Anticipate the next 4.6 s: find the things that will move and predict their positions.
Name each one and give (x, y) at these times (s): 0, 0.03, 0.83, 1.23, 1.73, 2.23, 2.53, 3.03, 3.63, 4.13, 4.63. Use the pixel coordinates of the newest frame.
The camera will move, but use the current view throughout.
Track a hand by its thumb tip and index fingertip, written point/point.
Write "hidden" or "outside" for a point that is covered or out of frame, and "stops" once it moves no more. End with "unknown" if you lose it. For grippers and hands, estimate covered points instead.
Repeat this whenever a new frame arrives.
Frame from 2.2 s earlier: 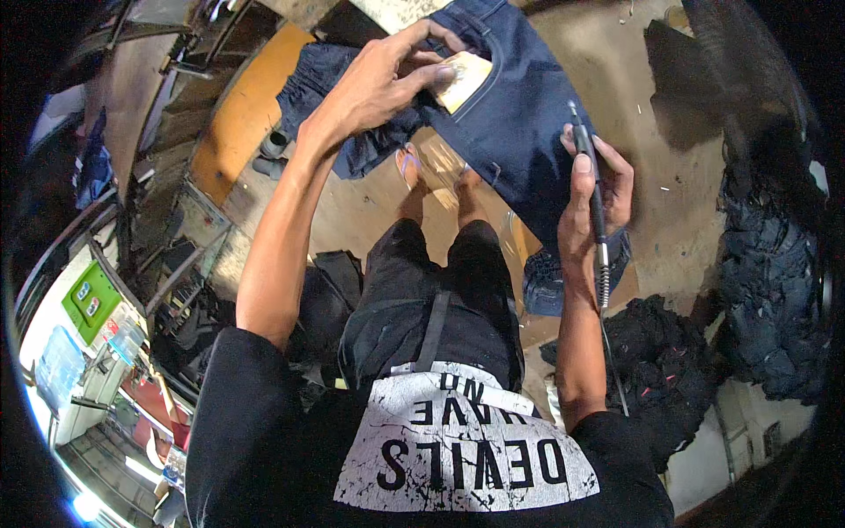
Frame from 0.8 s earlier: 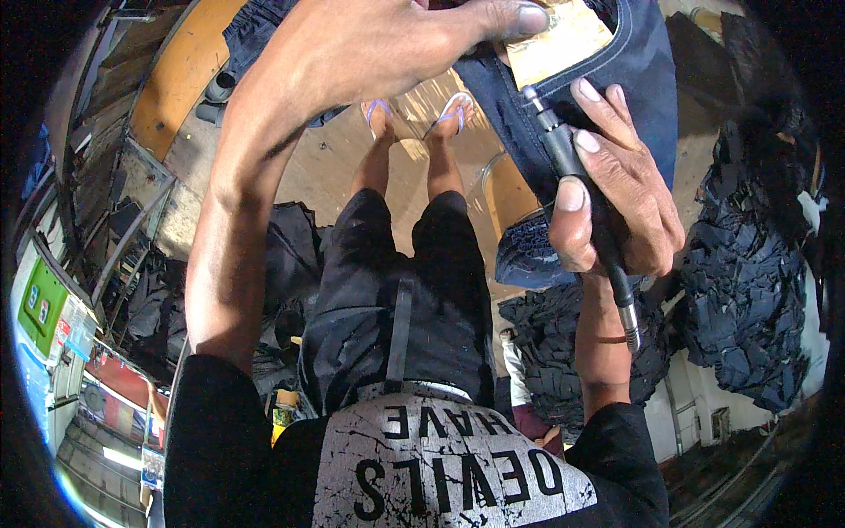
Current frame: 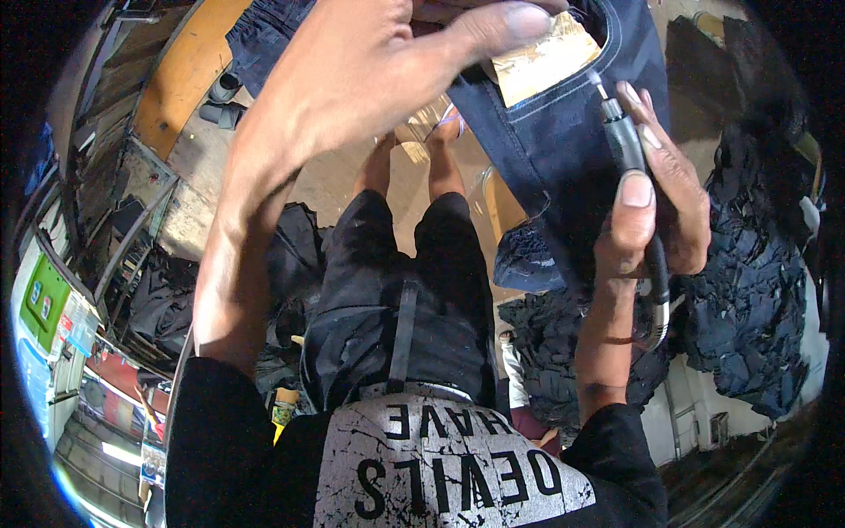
black rotary grinder handpiece: (631, 165) (632, 152) (595, 147) (592, 151) (593, 149) (647, 118) (631, 124) (623, 117) (624, 113) (620, 117) (590, 159)
small pale wooden block: (544, 58) (541, 42) (541, 17) (535, 25) (535, 21) outside outside outside (564, 2) stops
dark blue denim shorts: (574, 139) (574, 124) (565, 117) (562, 120) (562, 118) (597, 103) (591, 114) (577, 116) (578, 120) (576, 115) (596, 83)
left hand: (556, 47)/(552, 10) (557, 55)/(549, 7) (540, 100)/(553, 13) (548, 97)/(559, 12) (543, 93)/(554, 16) (559, 26)/outside (554, 81)/outside (559, 80)/outside (549, 66)/outside (542, 54)/outside (521, 43)/outside
right hand: (619, 161)/(624, 119) (622, 151)/(626, 108) (595, 142)/(598, 103) (598, 143)/(600, 103) (601, 146)/(602, 106) (647, 119)/(655, 85) (634, 124)/(636, 90) (630, 115)/(629, 80) (630, 118)/(626, 82) (632, 119)/(627, 84) (603, 169)/(615, 131)

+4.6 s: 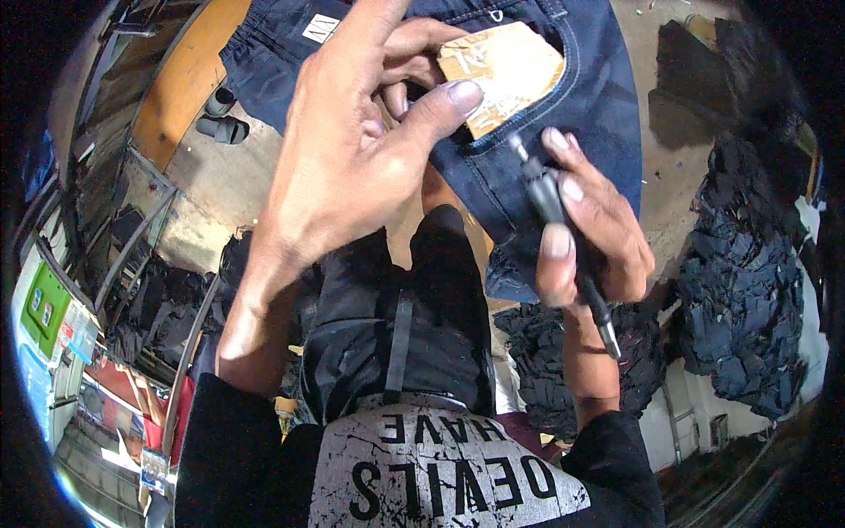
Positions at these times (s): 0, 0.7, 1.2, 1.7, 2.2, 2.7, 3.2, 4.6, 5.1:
black rotary grinder handpiece: (552, 211) (555, 194) (515, 229) (517, 211) (646, 218) (631, 266) (630, 272) (584, 320) (558, 316)
small pale wooden block: (504, 75) (465, 104) (462, 101) (445, 103) (422, 74) hidden hidden hidden hidden
dark blue denim shorts: (561, 132) (561, 132) (561, 132) (561, 132) (561, 132) (541, 128) (557, 128) (527, 155) (532, 176)
left hand: (482, 98)/(498, 28) (473, 103)/(496, 34) (465, 102)/(495, 32) (460, 107)/(483, 37) (396, 68)/outside unknown
right hand: (566, 220)/(579, 182) (552, 202)/(564, 159) (526, 229)/(530, 190) (515, 213)/(522, 177) (663, 266)/(656, 191) (654, 232)/(651, 213) (650, 241)/(656, 227) (584, 301)/(595, 289) (553, 298)/(557, 292)

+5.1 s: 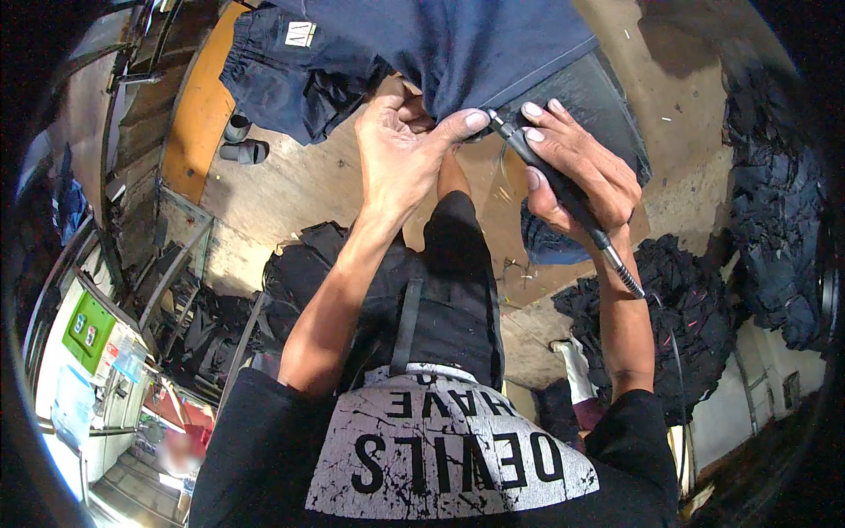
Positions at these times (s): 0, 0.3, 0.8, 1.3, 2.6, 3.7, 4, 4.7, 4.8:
black rotary grinder handpiece: (551, 174) (554, 170) (562, 160) (575, 152) (561, 163) (586, 145) (591, 142) (567, 162) (562, 166)
left hand: (478, 117)/(447, 100) (479, 119)/(451, 93) (481, 115)/(446, 96) (483, 119)/(447, 94) (447, 118)/(444, 93) (445, 114)/(443, 106) (441, 118)/(445, 107) stops
right hand: (538, 156)/(530, 136) (542, 154)/(538, 131) (556, 146)/(556, 118) (565, 142)/(569, 113) (553, 148)/(550, 126) (578, 137)/(584, 107) (587, 133)/(592, 104) (564, 150)/(564, 122) (555, 155)/(553, 130)

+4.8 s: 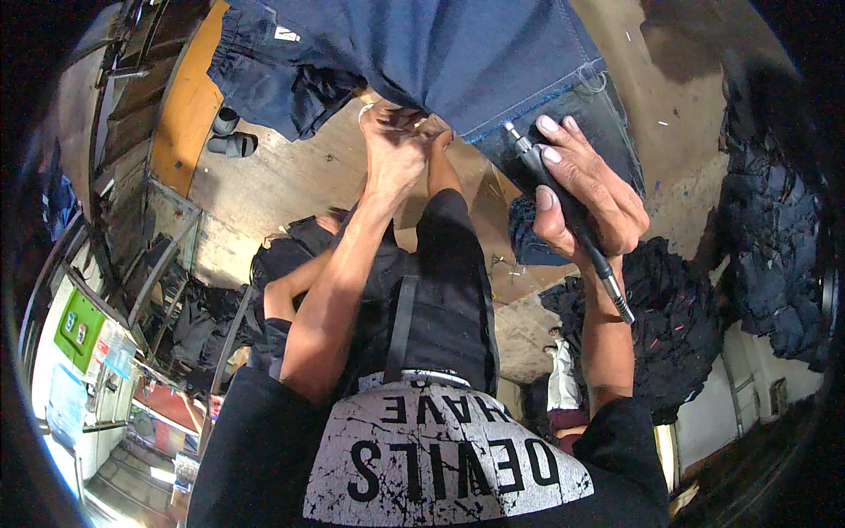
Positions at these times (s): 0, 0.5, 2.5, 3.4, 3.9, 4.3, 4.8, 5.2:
black rotary grinder handpiece: (554, 189) (542, 202) (639, 335) (567, 494) (605, 350) (646, 292) (671, 45) (592, 68)
dark blue denim shorts: (462, 55) (460, 58) (606, 265) (230, 348) (552, 307) (588, 262) (506, 72) outside
left hand: (431, 129)/(431, 105) (440, 130)/(430, 98) (564, 223)/(568, 197) unknown
right hand: (547, 176)/(548, 150) (530, 187)/(525, 162) (655, 308)/(665, 308) (476, 471)/(658, 510) (601, 308)/(627, 310) (631, 255)/(653, 253) outside (564, 26)/(552, 1)

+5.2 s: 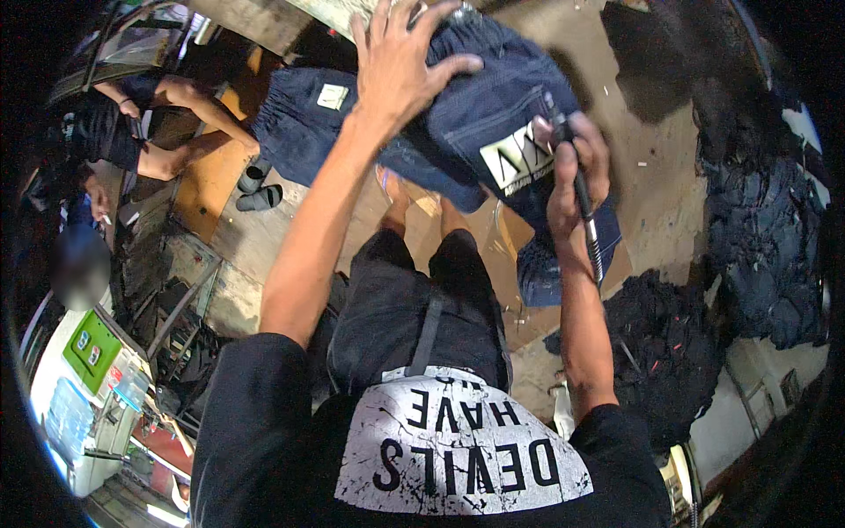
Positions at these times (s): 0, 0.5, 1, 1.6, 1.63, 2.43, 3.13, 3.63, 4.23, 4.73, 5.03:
black rotary grinder handpiece: (574, 165) (503, 173) (490, 169) (498, 171) (500, 172) (519, 155) (526, 148) (550, 142) (548, 136) (556, 133) (640, 222)
left hand: (477, 69)/(458, 11) (451, 128)/(478, 82) unknown
right hand: (560, 143)/(554, 124) (494, 162)/(496, 140) (483, 160)/(480, 140) (493, 165)/(494, 142) (494, 166)/(495, 143) (517, 148)/(513, 125) (522, 143)/(524, 120) (546, 137)/(545, 116) (546, 134)/(545, 110) (559, 129)/(560, 108) (638, 194)/(633, 179)

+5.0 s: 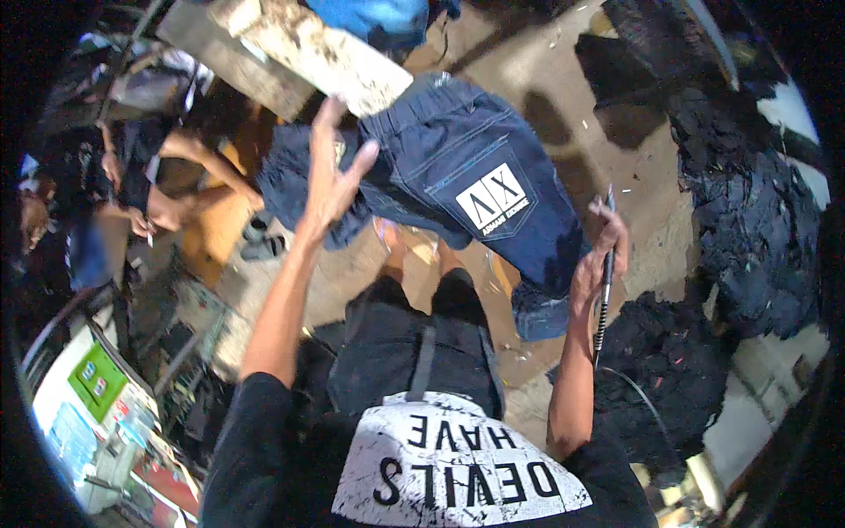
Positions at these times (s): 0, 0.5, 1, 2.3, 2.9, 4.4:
black rotary grinder handpiece: (610, 244) (593, 264) (632, 286) (481, 176) (462, 185) (474, 157)
dark blue denim shorts: (475, 172) (481, 182) (536, 234) (441, 158) (434, 147) (437, 151)
left hand: (390, 136)/(357, 88) (363, 138)/(345, 117) (468, 199)/(440, 168) (427, 181)/(428, 122) (417, 186)/(427, 120) (424, 181)/(427, 121)
right hand: (605, 220)/(601, 207) (575, 234)/(589, 230) (615, 271)/(623, 267) (468, 170)/(464, 152) (457, 181)/(443, 166) (466, 153)/(460, 142)

